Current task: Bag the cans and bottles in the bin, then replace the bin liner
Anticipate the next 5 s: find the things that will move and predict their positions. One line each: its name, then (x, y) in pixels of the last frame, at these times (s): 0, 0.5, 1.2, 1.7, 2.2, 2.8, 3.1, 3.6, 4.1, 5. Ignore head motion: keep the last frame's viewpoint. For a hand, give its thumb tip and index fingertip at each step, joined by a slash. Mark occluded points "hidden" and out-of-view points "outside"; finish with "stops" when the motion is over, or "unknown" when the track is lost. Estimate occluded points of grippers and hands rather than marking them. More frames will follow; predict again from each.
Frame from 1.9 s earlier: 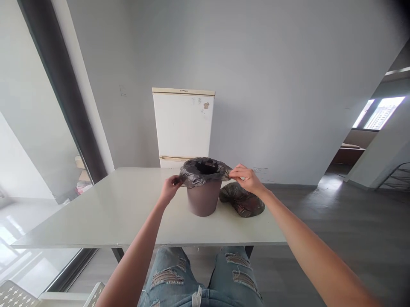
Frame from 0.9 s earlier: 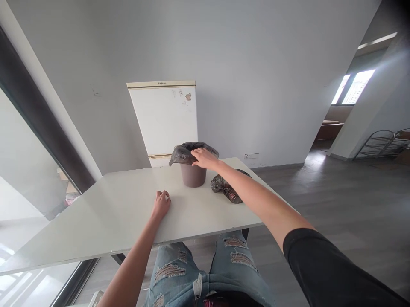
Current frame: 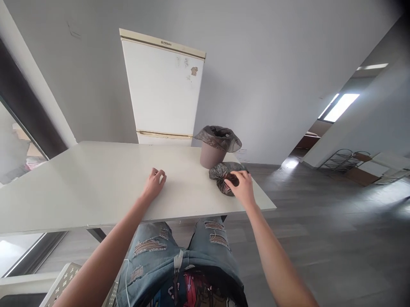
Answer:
dark plastic trash bag: (227, 177) (200, 176) (178, 176) (185, 175) (187, 173) (185, 174) (186, 173) (183, 171) (185, 175) (177, 172)
left hand: (165, 176)/(165, 176) (172, 181)/(173, 173) (156, 175)/(158, 176) (170, 179)/(170, 175) (172, 182)/(173, 177) (168, 179)/(172, 179) (159, 175)/(165, 173) (169, 179)/(169, 180) (174, 186)/(169, 187) (151, 182)/(152, 171)
right hand: (228, 178)/(231, 174) (178, 190)/(174, 186) (196, 174)/(193, 172) (194, 173)/(191, 172) (197, 185)/(188, 181) (190, 180)/(190, 179) (199, 170)/(198, 174) (199, 169)/(199, 172) (206, 168)/(207, 167) (197, 179)/(193, 175)

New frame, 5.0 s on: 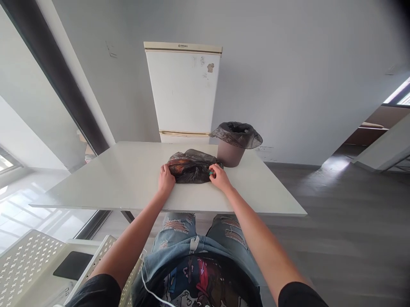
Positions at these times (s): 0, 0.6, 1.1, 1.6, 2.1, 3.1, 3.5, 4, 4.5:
dark plastic trash bag: (192, 167) (189, 168) (190, 169) (186, 167) (186, 167) (195, 168) (199, 169) (200, 172) (192, 170)
clear bottle with teal cap: (212, 172) (215, 166) (222, 170) (214, 174) (129, 150) (131, 154) stops
orange soda can: hidden hidden hidden hidden hidden hidden (195, 172) (199, 175) (209, 168)
left hand: (170, 176)/(171, 166) (166, 178)/(164, 170) (183, 173)/(185, 165) (213, 185)/(207, 179) (143, 156)/(130, 152) (183, 164)/(182, 160) (179, 164)/(181, 165) (180, 173)/(184, 168) (171, 165)/(172, 156)
right hand: (212, 175)/(208, 171) (215, 166)/(215, 165) (247, 159)/(235, 161) (229, 165)/(223, 161) (213, 174)/(214, 185) (209, 173)/(205, 169) (203, 174)/(199, 169) (199, 182)/(198, 169) (221, 161)/(213, 159)

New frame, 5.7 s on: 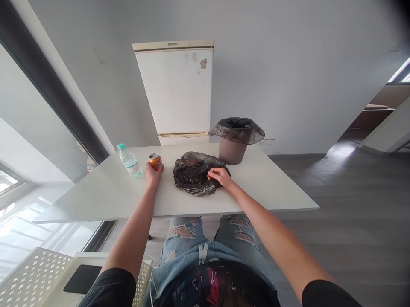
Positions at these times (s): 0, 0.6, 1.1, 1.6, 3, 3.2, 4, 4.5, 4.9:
orange soda can: hidden hidden hidden hidden (216, 165) (223, 160) (201, 176) (155, 175) (151, 177)
left hand: (163, 166)/(153, 163) (169, 164)/(164, 158) (184, 172)/(185, 165) (187, 177)/(191, 175) (181, 170)/(183, 171) (181, 175)/(183, 163) (209, 173)/(199, 164) (165, 174)/(152, 169) (163, 178)/(146, 172)
right hand: (209, 173)/(209, 177) (208, 177)/(204, 174) (207, 176)/(204, 173) (203, 185)/(201, 172) (226, 160)/(221, 162) (234, 157)/(223, 160) (211, 181)/(204, 177) (211, 171)/(210, 177) (216, 172)/(211, 162)

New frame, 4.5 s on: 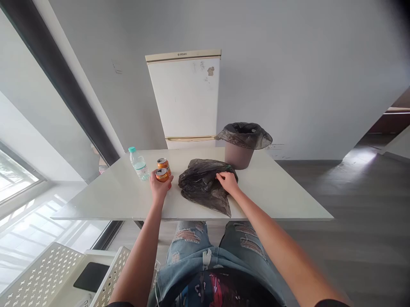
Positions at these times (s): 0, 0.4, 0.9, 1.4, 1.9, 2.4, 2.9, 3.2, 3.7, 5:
dark plastic trash bag: (206, 185) (207, 184) (212, 186) (210, 183) (209, 184) (208, 190) (211, 194) (211, 194) (207, 190) (205, 194)
clear bottle with teal cap: hidden hidden hidden hidden (226, 172) (224, 177) (219, 175) (207, 170) (129, 178) (130, 178)
left hand: (172, 177)/(160, 172) (170, 180)/(154, 174) (202, 181)/(204, 176) (199, 179)/(201, 167) (201, 178)/(199, 165) (199, 177)/(198, 167) (212, 174)/(208, 170) (203, 182)/(196, 172) (142, 185)/(128, 184) (188, 195)/(189, 190)
right hand: (217, 175)/(216, 182) (223, 177)/(218, 167) (218, 181)/(212, 182) (223, 175)/(219, 166) (222, 171)/(226, 172) (245, 164)/(243, 171) (237, 162)/(232, 171) (235, 163)/(223, 169) (224, 168)/(219, 176) (223, 191)/(229, 199)

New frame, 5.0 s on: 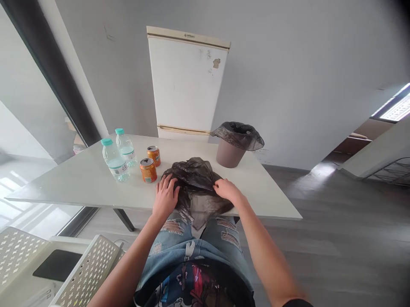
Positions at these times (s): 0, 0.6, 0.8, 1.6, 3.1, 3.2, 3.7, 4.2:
dark plastic trash bag: (195, 187) (195, 212) (198, 203) (202, 189) (202, 190) (201, 186) (199, 189) (207, 186)
left hand: (178, 186)/(178, 181) (165, 217)/(179, 206) (169, 196)/(172, 201) (203, 190)/(203, 176) (201, 190)/(200, 178) (202, 190)/(200, 178) (185, 182)/(182, 173) (216, 222)/(219, 198)
right hand: (212, 185)/(217, 193) (232, 222)/(215, 209) (225, 206)/(220, 213) (205, 185)/(202, 175) (207, 184)/(208, 176) (208, 184)/(209, 176) (212, 183)/(213, 176) (247, 195)/(239, 189)

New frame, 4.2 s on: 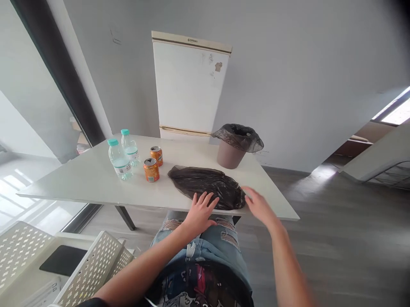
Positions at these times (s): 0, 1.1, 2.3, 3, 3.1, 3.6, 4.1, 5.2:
dark plastic trash bag: (207, 187) (201, 188) (204, 186) (203, 185) (203, 185) (202, 188) (203, 192) (264, 193)
left hand: (215, 222)/(218, 199) (183, 191)/(183, 185) (193, 189)/(195, 186) (196, 182)/(192, 186) (194, 179)/(193, 181) (196, 187)/(201, 181) (207, 194)/(203, 177) (195, 192)/(194, 192)
right hand: (246, 197)/(238, 190) (215, 192)/(216, 183) (213, 191)/(210, 189) (211, 187)/(211, 189) (212, 186)/(211, 186) (208, 195)/(205, 192) (207, 193)/(208, 192) (263, 181)/(258, 176)

